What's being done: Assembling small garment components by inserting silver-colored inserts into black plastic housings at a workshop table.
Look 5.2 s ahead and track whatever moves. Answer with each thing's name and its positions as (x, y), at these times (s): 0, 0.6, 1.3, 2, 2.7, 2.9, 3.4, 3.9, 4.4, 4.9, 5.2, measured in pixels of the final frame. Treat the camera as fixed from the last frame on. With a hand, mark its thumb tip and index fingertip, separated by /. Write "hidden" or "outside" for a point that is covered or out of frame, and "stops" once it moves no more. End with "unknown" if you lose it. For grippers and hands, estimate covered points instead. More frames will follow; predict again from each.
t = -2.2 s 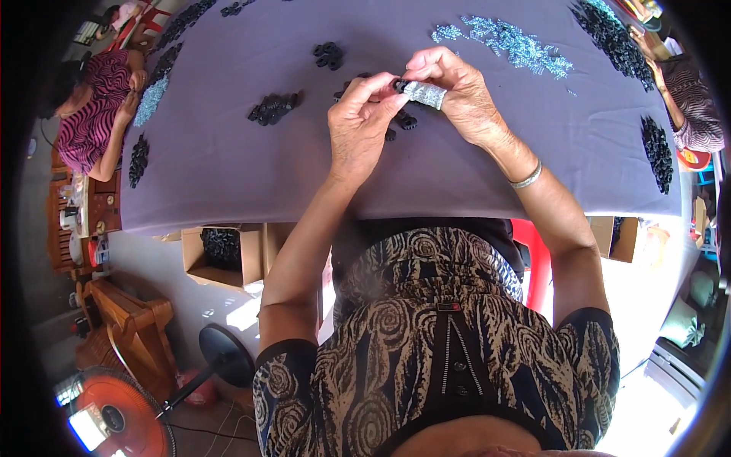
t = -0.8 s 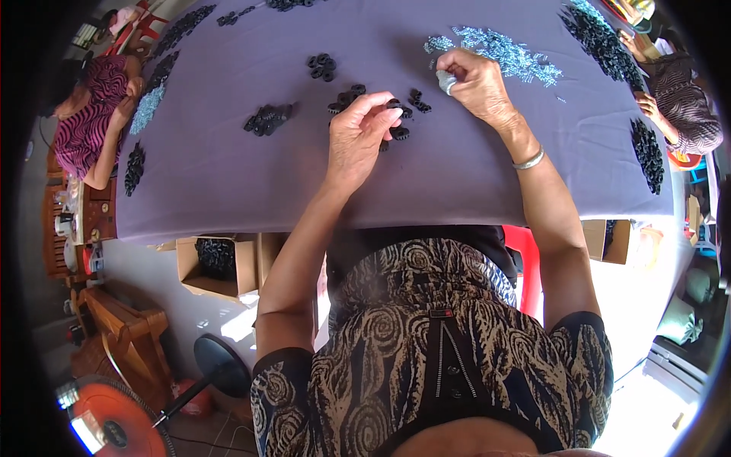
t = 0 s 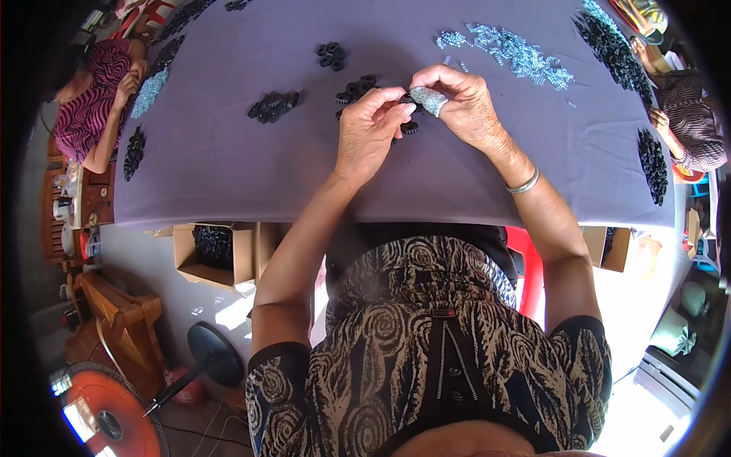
black plastic ring housing: (408, 101) (380, 83) (397, 92) (415, 101) (415, 107) (414, 108) (413, 101) (428, 108) (429, 104) (309, 90) (282, 95)
small black plastic plunger: hidden (433, 101) (437, 100) (422, 99) (419, 105) (417, 107) (415, 100) hidden hidden hidden hidden
left hand: (411, 106)/(408, 96) (382, 90)/(381, 76) (398, 99)/(397, 85) (414, 111)/(415, 98) (417, 116)/(419, 105) (417, 116)/(419, 106) (414, 112)/(416, 100) (429, 116)/(431, 99) (428, 112)/(428, 98) (309, 93)/(309, 81) (284, 97)/(282, 86)
right hand: (417, 93)/(414, 88) (456, 80)/(448, 72) (446, 105)/(440, 100) (429, 97)/(423, 93) (425, 106)/(424, 104) (424, 107)/(424, 103) (428, 99)/(422, 94) (436, 89)/(435, 117) (439, 91)/(436, 114) (489, 45)/(485, 82) (469, 53)/(485, 88)

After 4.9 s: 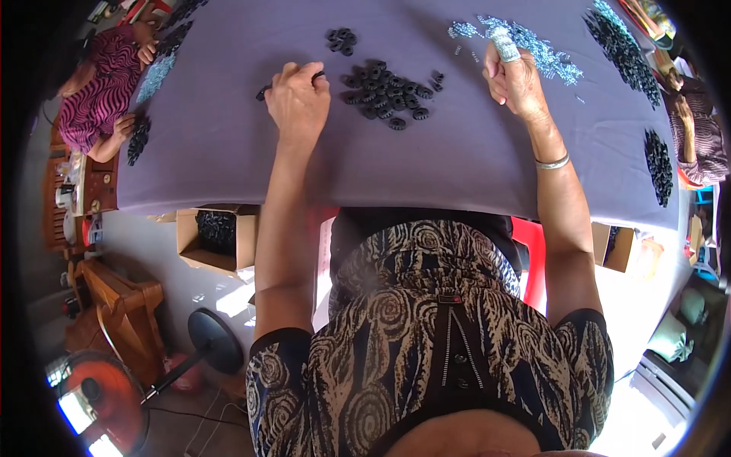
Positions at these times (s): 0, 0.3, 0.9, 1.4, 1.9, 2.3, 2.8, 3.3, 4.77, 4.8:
black plastic ring housing: (319, 75) (292, 80) hidden hidden hidden hidden hidden hidden hidden hidden
black plastic ring housing: hidden hidden hidden hidden hidden hidden (432, 95) (418, 83) stops
left hand: (319, 78)/(319, 66) (294, 82)/(291, 71) (366, 79)/(364, 66) (369, 76)/(366, 64) (362, 61)/(360, 82) (345, 53)/(344, 90) (394, 74)/(390, 74) (407, 91)/(408, 76) (412, 87)/(417, 79) (412, 88)/(417, 79)
right hand: (500, 37)/(495, 73) (480, 44)/(495, 79) (456, 63)/(451, 56) (462, 86)/(444, 75) (464, 84)/(459, 81) (446, 89)/(431, 77) (445, 99)/(430, 86) (438, 97)/(428, 72) (485, 63)/(476, 52) (485, 64)/(478, 53)

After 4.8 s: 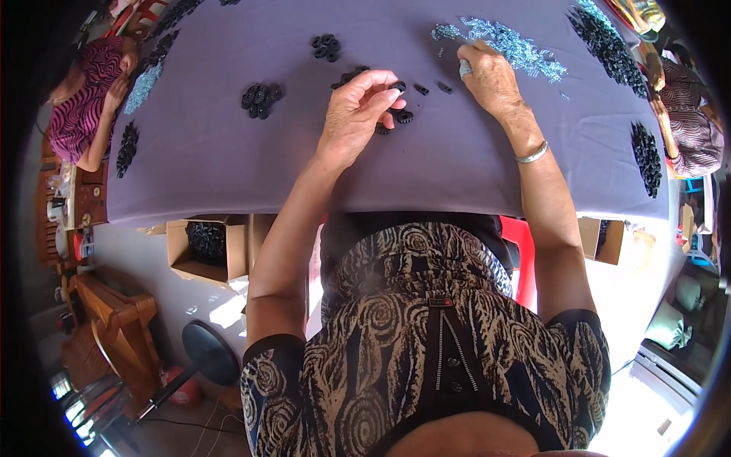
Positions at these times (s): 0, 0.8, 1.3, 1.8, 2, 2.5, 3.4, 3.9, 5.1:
black plastic ring housing: (399, 87) (406, 92) (398, 88) (389, 87) (388, 86) (391, 89) (398, 93) (400, 97) (415, 94)
small black plastic plunger: (444, 88) (444, 88) (444, 88) (444, 88) (444, 88) (445, 89) (405, 88) (404, 94) hidden
small silver spring insert: (460, 59) (406, 82) (403, 83) hidden hidden hidden hidden hidden hidden
left hand: (396, 91)/(401, 82) (402, 94)/(407, 84) (400, 92)/(403, 84) (388, 88)/(389, 76) (388, 88)/(390, 77) (392, 93)/(393, 81) (399, 97)/(403, 89) (400, 102)/(404, 93) (419, 104)/(418, 86)
right hand: (468, 65)/(461, 54) (416, 81)/(409, 74) (413, 85)/(404, 76) (467, 62)/(459, 54) (460, 82)/(448, 73) (456, 90)/(449, 86) (415, 85)/(406, 82) (412, 93)/(408, 90) (423, 77)/(423, 111)

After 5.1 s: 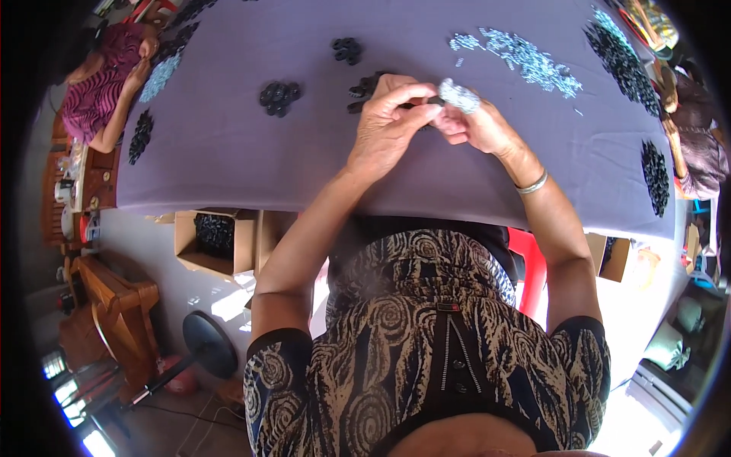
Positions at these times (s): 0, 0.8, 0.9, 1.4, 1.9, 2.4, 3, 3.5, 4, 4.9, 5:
black plastic ring housing: (435, 102) (343, 68) (334, 76) (326, 82) (318, 88) (310, 94) stops
black plastic ring housing: hidden (422, 123) (422, 123) (422, 123) (422, 121) (425, 106) (422, 92) (411, 91) (414, 94) (423, 99) (422, 98)
small silver spring insert: hidden hidden hidden hidden hidden hidden hidden hidden (470, 64) (427, 88) (425, 89)
left hand: (438, 112)/(438, 95) (348, 75)/(346, 61) (333, 79)/(334, 67) (309, 85)/(309, 71) (348, 66)/(346, 65) (376, 66)/(381, 108) (423, 103)/(422, 84) (417, 93)/(415, 88) (417, 100)/(419, 91) (422, 107)/(423, 95) (422, 107)/(423, 94)
right hand: (444, 86)/(442, 119) (481, 58)/(479, 77) (471, 66)/(473, 72) (452, 101)/(438, 90) (441, 121)/(429, 109) (430, 111)/(438, 106) (427, 99)/(430, 93) (479, 75)/(461, 54) (479, 73)/(468, 60) (439, 84)/(432, 76) (438, 86)/(431, 78)

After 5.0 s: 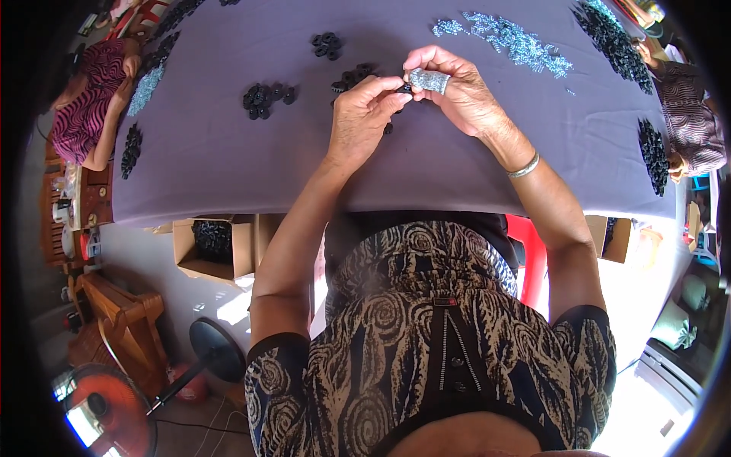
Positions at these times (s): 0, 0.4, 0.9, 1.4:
black plastic ring housing: (404, 88) (402, 86) (390, 80) (393, 82)
left hand: (405, 97)/(406, 84) (400, 94)/(403, 81) (389, 83)/(392, 72) (394, 86)/(394, 74)
right hand: (419, 75)/(412, 66) (417, 79)/(407, 70) (443, 84)/(427, 73) (439, 88)/(431, 80)

